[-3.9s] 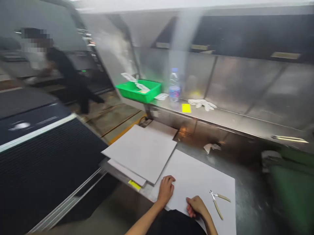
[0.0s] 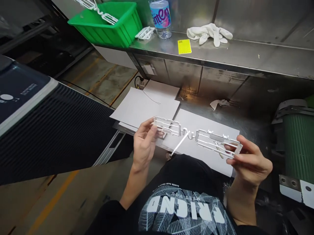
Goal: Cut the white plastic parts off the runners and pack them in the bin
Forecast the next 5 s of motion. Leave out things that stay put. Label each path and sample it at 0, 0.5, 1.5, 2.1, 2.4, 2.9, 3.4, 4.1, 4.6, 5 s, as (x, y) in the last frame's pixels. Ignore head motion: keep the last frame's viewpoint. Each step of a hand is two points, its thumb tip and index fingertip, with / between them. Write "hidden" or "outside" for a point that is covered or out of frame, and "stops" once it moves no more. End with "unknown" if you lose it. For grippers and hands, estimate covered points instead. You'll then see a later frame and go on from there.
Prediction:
beige-handled cutters: (222, 149) (222, 149) (222, 149) (222, 149) (222, 149) (219, 146) (217, 144) (199, 140) (201, 142) (202, 144)
white plastic frame part: (167, 127) (172, 132) (185, 141) (176, 139) (178, 138) (174, 141) (177, 133) (185, 135) (189, 138) (192, 141)
white plastic frame part: (218, 144) (229, 141) (230, 143) (229, 145) (229, 147) (226, 132) (216, 119) (211, 129) (212, 131) (206, 138)
white plastic runner: (187, 134) (198, 135) (210, 141) (201, 141) (199, 141) (197, 137) (195, 126) (199, 131) (201, 135) (198, 139)
left hand: (157, 126)/(155, 119) (155, 129)/(158, 134) (179, 154)/(172, 127) (173, 145)/(169, 129) (172, 138)/(173, 129) (173, 147)/(173, 131) (176, 141)/(173, 127) (183, 140)/(182, 129) (188, 143)/(187, 133) (192, 146)/(190, 138)
right hand: (224, 158)/(234, 158) (240, 142)/(244, 142) (240, 138)/(243, 144) (245, 146)/(246, 148) (243, 151)/(244, 151) (218, 155)/(221, 143) (217, 151)/(216, 141) (196, 142)/(193, 141) (200, 142)/(197, 146) (201, 144)/(201, 151)

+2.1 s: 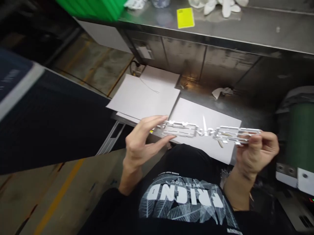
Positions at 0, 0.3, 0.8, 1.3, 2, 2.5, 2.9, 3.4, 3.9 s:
beige-handled cutters: (221, 141) (221, 141) (220, 137) (219, 135) (202, 131) (203, 132) (204, 134) (206, 135) (209, 129)
white plastic frame part: (179, 129) (184, 127) (177, 131) (178, 123) (187, 125) (191, 128) (194, 131) (184, 127) (181, 126)
white plastic frame part: (238, 136) (243, 136) (234, 122) (222, 108) (215, 119) (216, 121) (209, 128) (201, 140) (199, 132)
white plastic runner: (206, 131) (204, 131) (201, 127) (199, 115) (202, 121) (203, 125) (200, 129) (197, 133) (199, 121)
left hand: (175, 135)/(170, 118) (174, 128)/(175, 118) (175, 137)/(174, 120) (178, 131)/(174, 116) (185, 130)/(184, 119) (190, 133)/(189, 123) (193, 136)/(192, 128) (187, 131)/(185, 124) (193, 128)/(195, 131)
right hand: (254, 137)/(254, 140) (254, 143)/(254, 142) (219, 146)/(223, 134) (219, 141)/(218, 131) (199, 132)/(195, 131) (202, 132)/(199, 136) (203, 134)/(202, 141) (203, 142)/(205, 137) (200, 131)/(204, 131)

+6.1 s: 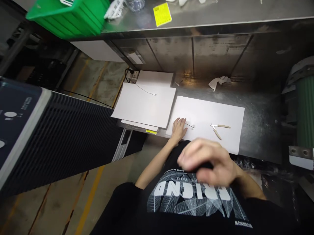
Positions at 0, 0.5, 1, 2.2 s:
white plastic runner: (190, 126) (197, 126) (186, 142) hidden
left hand: (186, 128)/(186, 119) (198, 126)/(198, 124) (186, 139)/(180, 133) (179, 183)/(185, 170)

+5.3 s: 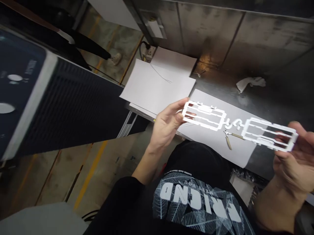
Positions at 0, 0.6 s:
right hand: (265, 151)/(309, 135) (273, 157)/outside

